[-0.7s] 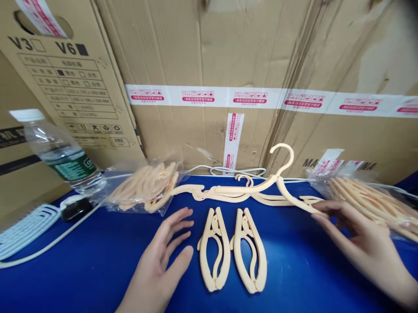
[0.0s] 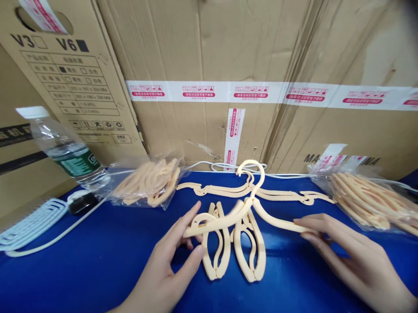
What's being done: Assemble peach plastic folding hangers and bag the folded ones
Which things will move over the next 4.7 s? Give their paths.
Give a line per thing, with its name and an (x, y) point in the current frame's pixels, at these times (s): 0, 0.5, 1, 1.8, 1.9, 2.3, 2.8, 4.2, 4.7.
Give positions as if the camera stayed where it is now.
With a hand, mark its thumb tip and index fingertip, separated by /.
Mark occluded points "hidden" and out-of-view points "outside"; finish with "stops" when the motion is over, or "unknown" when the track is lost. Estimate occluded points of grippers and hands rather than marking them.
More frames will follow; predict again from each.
peach folding hanger: (250, 204) (244, 209) (246, 214) (256, 280) (254, 285) (248, 282) (252, 275) (281, 244) (277, 245)
left hand: (201, 241)/(197, 204) (196, 227)/(200, 220) (198, 228)/(202, 224) (209, 241)/(205, 232) (212, 247)/(208, 235) (219, 260)/(216, 232) (223, 301)/(241, 277) (217, 306)/(241, 273) outside/(251, 277)
right hand: (309, 237)/(297, 229) (317, 240)/(291, 218) (318, 233)/(298, 219) (301, 235)/(308, 240) (293, 249)/(299, 253) outside/(271, 272) outside/(271, 266) (288, 275)/(271, 222) (285, 282)/(265, 233)

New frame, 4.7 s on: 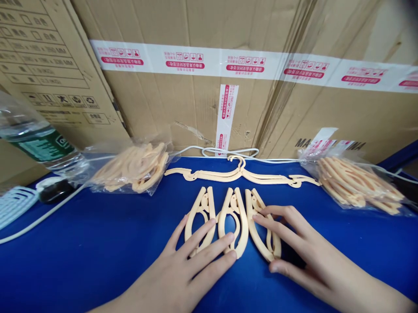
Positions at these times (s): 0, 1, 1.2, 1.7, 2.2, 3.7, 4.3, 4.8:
peach folding hanger: (233, 223) (229, 218) (229, 218) (227, 216) stops
peach folding hanger: (264, 225) (259, 219) (258, 217) (254, 214) stops
peach folding hanger: (242, 175) (242, 175) (242, 175) (242, 175) (242, 175) (267, 163) (241, 189) (239, 198)
left hand: (216, 292)/(238, 256) (212, 280)/(236, 251) (213, 280)/(234, 248) (218, 287)/(234, 245) (184, 226)/(190, 225) (178, 218)/(170, 187) (186, 223)/(186, 194) (191, 217)/(192, 209)
right hand: (269, 258)/(253, 215) (272, 248)/(259, 232) (274, 245)/(260, 232) (277, 247)/(256, 234) (281, 231)/(264, 216) (304, 198)/(300, 194) (297, 220)/(285, 211) (314, 222)/(296, 201)

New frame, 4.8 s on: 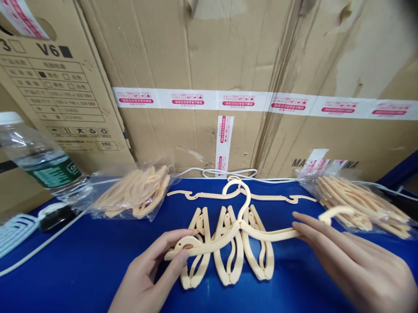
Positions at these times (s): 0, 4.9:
peach folding hanger: (240, 224) (289, 245)
right hand: (320, 250)/(297, 226) (287, 269)/(276, 220)

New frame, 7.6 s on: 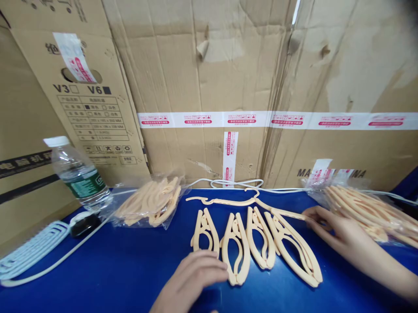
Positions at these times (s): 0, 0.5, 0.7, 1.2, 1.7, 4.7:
peach folding hanger: (255, 200) (257, 191) (247, 221) (242, 223) (249, 247) (269, 311)
right hand: (306, 217)/(305, 221) (319, 227)/(311, 217) (319, 235)/(305, 229) (318, 252)/(300, 237) (324, 254)/(303, 237) unknown

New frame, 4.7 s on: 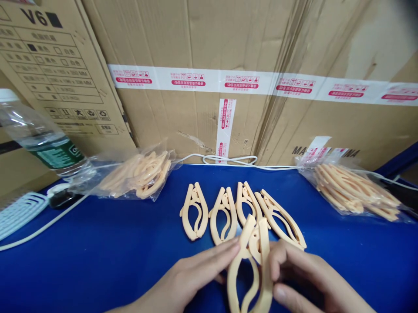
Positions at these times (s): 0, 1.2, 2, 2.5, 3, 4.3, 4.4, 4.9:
peach folding hanger: (195, 211) (195, 211) (197, 200) (199, 176) (199, 180) stops
peach folding hanger: (223, 216) (223, 216) (224, 215) (220, 188) (219, 184) stops
peach folding hanger: (248, 205) (248, 205) (246, 201) (237, 179) stops
peach folding hanger: (281, 219) (281, 219) (270, 207) (258, 186) (257, 188) (260, 192) stops
peach folding hanger: (250, 270) (299, 207) (300, 207) (283, 190) (281, 187) (291, 202) stops
left hand: outside/(245, 243) outside/(250, 293) (228, 268)/(232, 219) (225, 208)/(225, 188) (177, 182)/(181, 161) (219, 241)/(225, 234) (206, 210)/(205, 204) (196, 193)/(193, 190)

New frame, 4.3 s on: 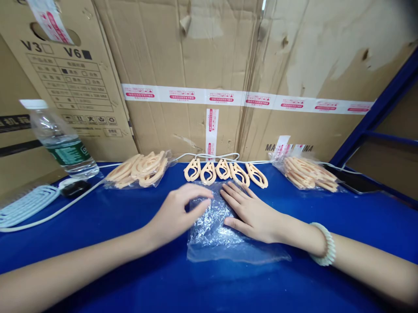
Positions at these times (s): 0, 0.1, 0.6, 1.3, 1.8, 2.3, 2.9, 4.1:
peach folding hanger: (239, 174) (239, 174) (239, 174) (239, 174) (239, 174) (239, 174) (239, 174) (260, 184)
peach folding hanger: (257, 175) (257, 175) (257, 175) (257, 175) (280, 195) (266, 298) (242, 213) (239, 211)
clear plastic bag: (225, 226) (225, 227) (224, 232) (229, 236) (226, 239) (235, 237) (220, 240) (234, 247)
left hand: (207, 201)/(212, 198) (198, 186)/(197, 184) (190, 177)/(188, 175) (205, 264)/(223, 267) (203, 274)/(230, 253) (207, 276)/(235, 254) (208, 278)/(237, 254) (207, 277)/(233, 248)
right hand: (221, 223)/(220, 192) (221, 225)/(219, 193) (221, 228)/(217, 196) (256, 173)/(244, 167) (302, 198)/(289, 198) outside (239, 245)/(240, 252) (263, 183)/(265, 182)

